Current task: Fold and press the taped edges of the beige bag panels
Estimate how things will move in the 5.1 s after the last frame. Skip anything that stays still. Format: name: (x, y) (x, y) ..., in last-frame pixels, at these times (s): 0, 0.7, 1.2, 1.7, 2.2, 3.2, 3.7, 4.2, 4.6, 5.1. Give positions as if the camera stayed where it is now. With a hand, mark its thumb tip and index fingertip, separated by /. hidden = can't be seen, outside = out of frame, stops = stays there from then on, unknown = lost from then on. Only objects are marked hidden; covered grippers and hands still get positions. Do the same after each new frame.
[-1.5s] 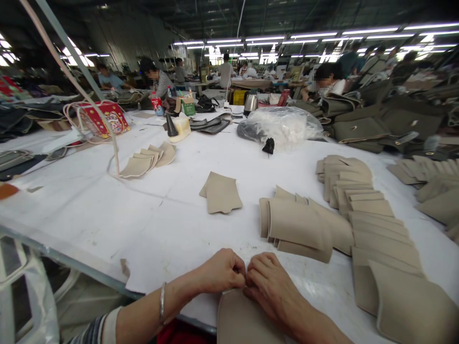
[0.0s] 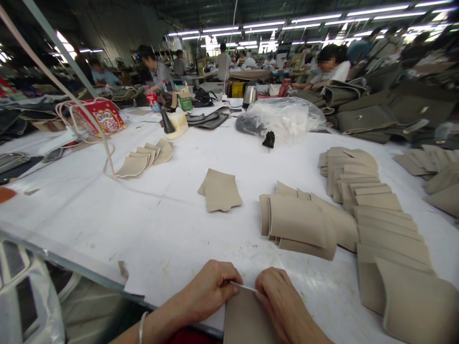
beige bag panel with taped edges: (246, 318) (254, 325) (264, 329) (268, 327) (275, 330) (272, 320) (269, 302) (283, 327) (292, 337) (276, 294)
left hand: (233, 292)/(246, 295) (259, 299)/(260, 303) (263, 299)/(265, 306) (256, 295)/(258, 299) (274, 303)/(276, 313) (246, 286)/(245, 297) (256, 284)/(255, 291) (265, 301)/(271, 309) (270, 305)/(273, 321) (259, 281)/(264, 292)
right hand: (262, 288)/(264, 302) (268, 297)/(265, 308) (267, 304)/(269, 307) (278, 302)/(285, 309) (290, 303)/(289, 313) (296, 292)/(294, 307) (278, 295)/(280, 304) (294, 307)/(287, 310) (286, 313)/(284, 312) (296, 286)/(288, 271)

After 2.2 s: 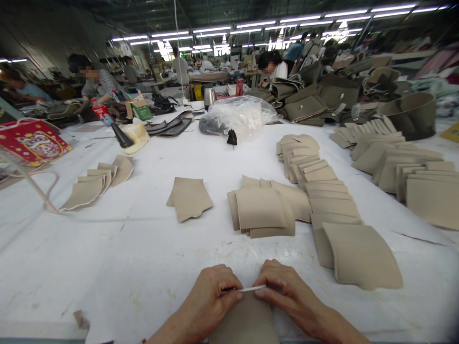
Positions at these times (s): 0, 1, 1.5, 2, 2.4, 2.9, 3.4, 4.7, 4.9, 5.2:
beige bag panel with taped edges: (246, 320) (244, 312) (240, 294) (248, 315) (253, 322) (236, 287) (237, 271) (231, 290) stops
left hand: (244, 294)/(247, 303) (219, 287)/(219, 298) (226, 282)/(227, 289) (230, 297)/(236, 302) (232, 299)/(237, 314) (220, 280)/(226, 289) unknown
right hand: (255, 289)/(258, 298) (261, 277)/(263, 291) (247, 285)/(253, 293) (257, 292)/(254, 297) (247, 301)/(247, 301) (254, 272)/(247, 261) (245, 272)/(239, 279) (239, 279)/(238, 278) (242, 279)/(238, 280) (244, 279)/(244, 281)

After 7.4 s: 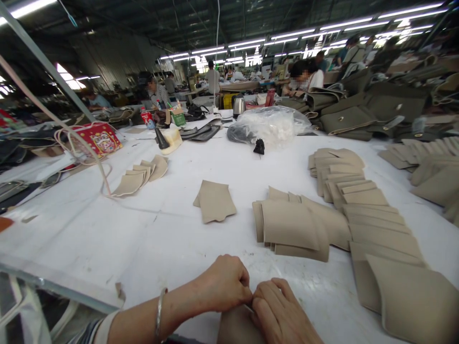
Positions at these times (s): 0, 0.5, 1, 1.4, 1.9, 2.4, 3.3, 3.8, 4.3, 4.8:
beige bag panel with taped edges: (240, 327) (247, 324) (247, 322) (252, 301) (249, 284) (254, 306) (247, 324) (246, 331) stops
left hand: (241, 295)/(246, 305) (252, 295)/(237, 306) (242, 315)/(251, 314) (239, 279)/(250, 264) (240, 273)/(245, 259) (255, 303)/(258, 293) (250, 290)/(250, 301) (243, 295)/(249, 306) (243, 293)/(246, 303) (238, 301)/(247, 307)
right hand: (261, 304)/(257, 322) (267, 299)/(263, 312) (266, 306)/(267, 314) (260, 297)/(270, 309) (268, 255)/(267, 264) (264, 290)/(261, 286) (260, 301)/(258, 305) (256, 309)/(256, 318) (263, 303)/(255, 306) (263, 301)/(260, 311)

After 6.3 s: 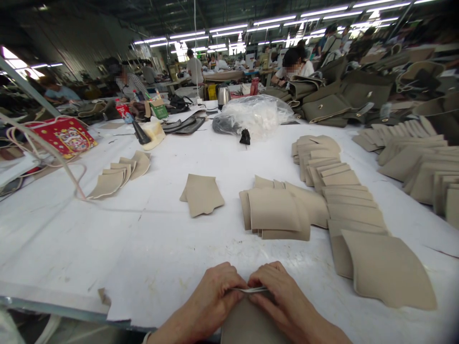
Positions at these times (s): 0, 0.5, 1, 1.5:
beige bag panel with taped edges: (248, 321) (250, 321) (256, 318) (263, 320)
left hand: (241, 294)/(249, 300) (245, 291)/(249, 298) (246, 287)/(253, 290) (262, 289)/(262, 302)
right hand: (253, 294)/(253, 295) (251, 291)/(256, 297) (264, 293)/(273, 299) (272, 294)/(281, 303)

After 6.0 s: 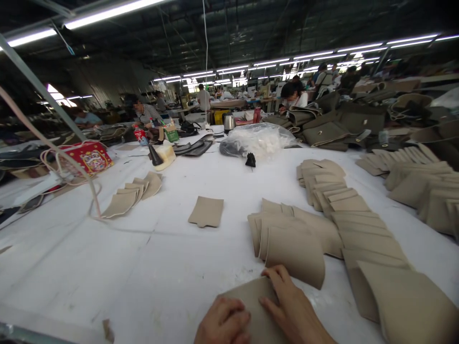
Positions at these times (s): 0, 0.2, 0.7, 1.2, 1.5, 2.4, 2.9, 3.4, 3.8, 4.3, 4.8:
beige bag panel with tab: (255, 311) (250, 325) (245, 340) outside (239, 341) outside outside outside outside outside outside
left hand: (245, 331)/(250, 322) (235, 291)/(240, 292) (244, 307)/(243, 311) (241, 313)/(247, 319) (234, 300)/(239, 306) (237, 316)/(245, 319) (235, 318)/(251, 318) (256, 319)/(259, 326) (256, 316)/(264, 328) (254, 315)/(262, 327) (271, 332)/(277, 339)
right hand: (271, 294)/(262, 280) (265, 300)/(267, 304) (261, 317)/(251, 312) (253, 318)/(254, 323) outside (258, 311)/(257, 322) (260, 314)/(264, 328) (262, 311)/(267, 325) (270, 322)/(263, 313) (273, 323)/(284, 334) (282, 328)/(291, 340)

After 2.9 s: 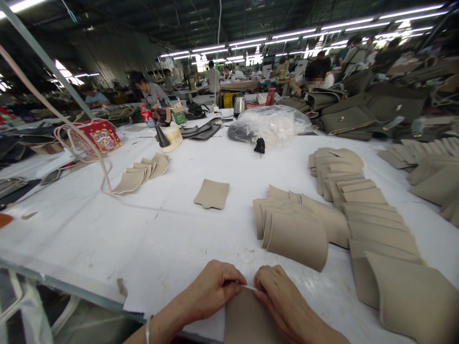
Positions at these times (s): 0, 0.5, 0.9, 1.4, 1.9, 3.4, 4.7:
beige bag panel with tab: (249, 318) (252, 323) (259, 324) (264, 324) (269, 328) (273, 331) (276, 306)
left hand: (235, 289)/(250, 291) (255, 292)/(257, 299) (256, 290)/(262, 300) (254, 289)/(260, 299) (270, 305)/(275, 311) (270, 297)/(275, 304) (260, 285)/(252, 293)
right hand: (260, 288)/(262, 300) (262, 287)/(265, 298) (269, 296)/(263, 288) (272, 297)/(282, 307) (280, 302)/(288, 314) (280, 300)/(284, 316) (294, 302)/(301, 320)

